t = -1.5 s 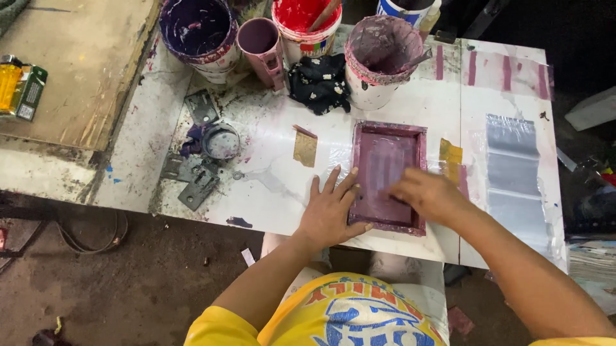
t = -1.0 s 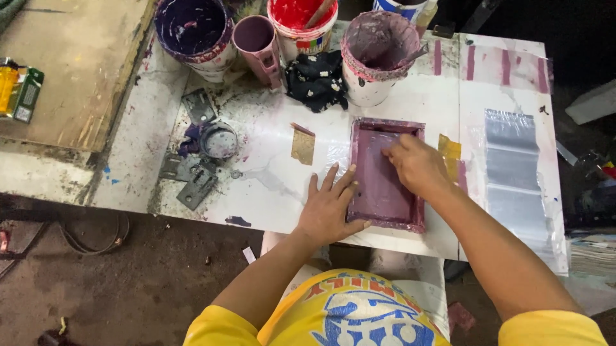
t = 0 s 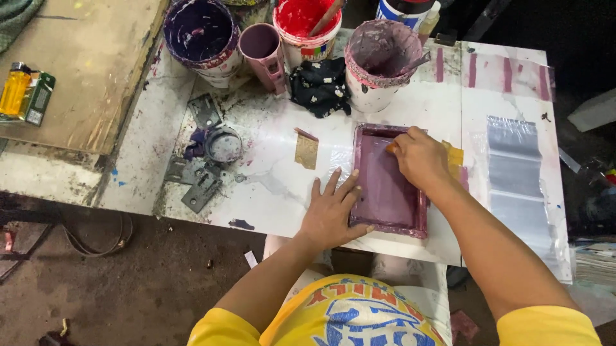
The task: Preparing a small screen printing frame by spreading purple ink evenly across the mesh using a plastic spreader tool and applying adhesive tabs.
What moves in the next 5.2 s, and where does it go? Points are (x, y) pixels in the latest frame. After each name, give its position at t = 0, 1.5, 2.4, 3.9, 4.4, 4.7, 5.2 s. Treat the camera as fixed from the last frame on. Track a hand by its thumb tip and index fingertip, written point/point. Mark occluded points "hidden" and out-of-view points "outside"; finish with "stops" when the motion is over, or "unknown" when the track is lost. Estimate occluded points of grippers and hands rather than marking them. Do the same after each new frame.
small orange plastic spreader: (393, 147) (388, 206) (389, 188) (397, 195) (398, 206) (393, 209) (383, 211)
right hand: (395, 149)/(399, 147) (393, 212)/(390, 212) (390, 196)/(389, 194) (403, 198)/(402, 195) (396, 205)/(401, 207) (393, 213)/(398, 214) (382, 211)/(387, 212)

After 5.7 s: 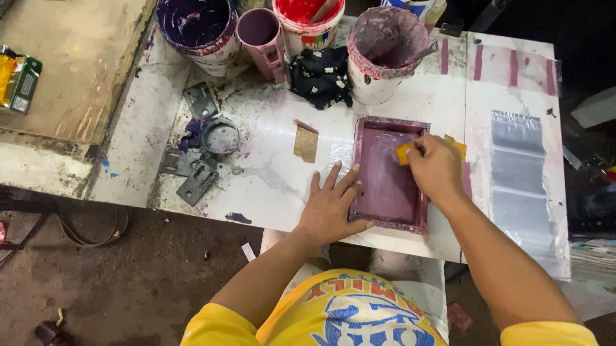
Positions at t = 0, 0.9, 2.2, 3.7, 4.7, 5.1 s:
small orange plastic spreader: (405, 153) (396, 156) (375, 167) (388, 211) (397, 165) (390, 155)
right hand: (411, 151)/(413, 147) (399, 157)/(401, 153) (375, 170)/(376, 172) (391, 215)/(390, 214) (409, 167)/(405, 164) (394, 160)/(389, 158)

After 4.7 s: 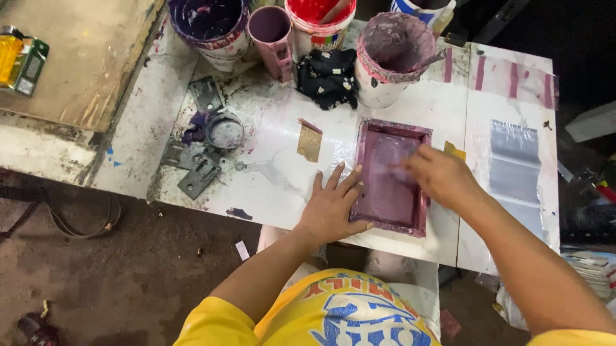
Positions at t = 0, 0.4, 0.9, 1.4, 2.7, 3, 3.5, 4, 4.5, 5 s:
small orange plastic spreader: (398, 168) (391, 158) (397, 169) (386, 163) (385, 203) (394, 144) (385, 174) (387, 145) (382, 188) (405, 162)
right hand: (410, 170)/(406, 168) (395, 163)/(390, 160) (400, 172)/(404, 170) (387, 166)/(386, 165) (391, 204)/(390, 205) (400, 144)/(399, 141) (387, 176)/(388, 179) (390, 146)/(391, 143) (388, 192)/(388, 193) (409, 164)/(412, 160)

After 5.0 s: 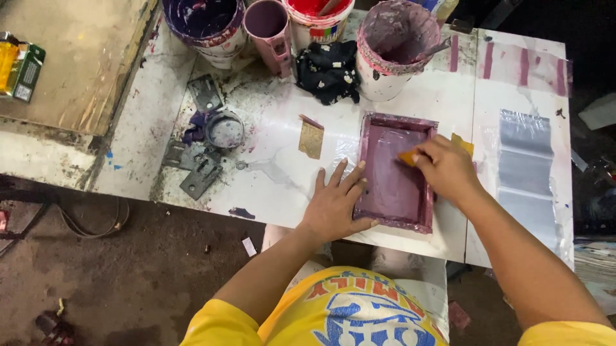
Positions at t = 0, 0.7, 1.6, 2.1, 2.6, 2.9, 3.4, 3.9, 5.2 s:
small orange plastic spreader: (409, 157) (403, 147) (398, 184) (399, 150) (398, 177) (395, 140) (394, 199) (390, 144) (396, 180)
right hand: (414, 159)/(417, 154) (403, 148)/(404, 140) (404, 187)/(405, 184) (397, 157)/(397, 154) (404, 179)/(405, 174) (396, 143)/(397, 141) (400, 202)/(397, 201) (391, 148)/(392, 144) (397, 192)/(396, 189)

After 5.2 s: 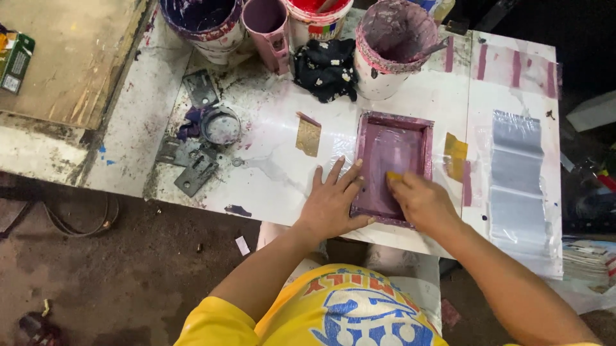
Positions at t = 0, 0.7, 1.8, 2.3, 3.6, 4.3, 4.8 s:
small orange plastic spreader: (394, 179) (400, 139) (385, 178) (403, 157) (390, 140) (389, 152) (381, 173)
right hand: (394, 191)/(393, 188) (402, 139)/(404, 135) (387, 179)/(385, 179) (408, 160)/(410, 154) (390, 141)/(391, 142) (392, 155)/(394, 152) (381, 178)/(384, 179)

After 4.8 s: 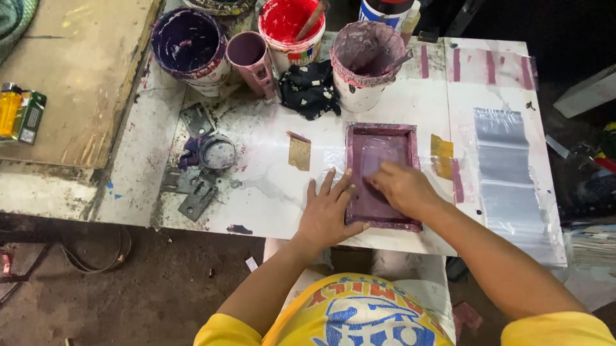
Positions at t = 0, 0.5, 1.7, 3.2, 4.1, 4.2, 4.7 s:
small orange plastic spreader: (372, 179) (387, 159) (383, 143) (375, 141) (391, 151) (389, 144) (386, 204)
right hand: (372, 184)/(375, 185) (389, 162)/(391, 158) (386, 145)/(386, 142) (377, 143)/(376, 142) (393, 154)/(395, 149) (388, 147)/(389, 142) (388, 212)/(383, 209)

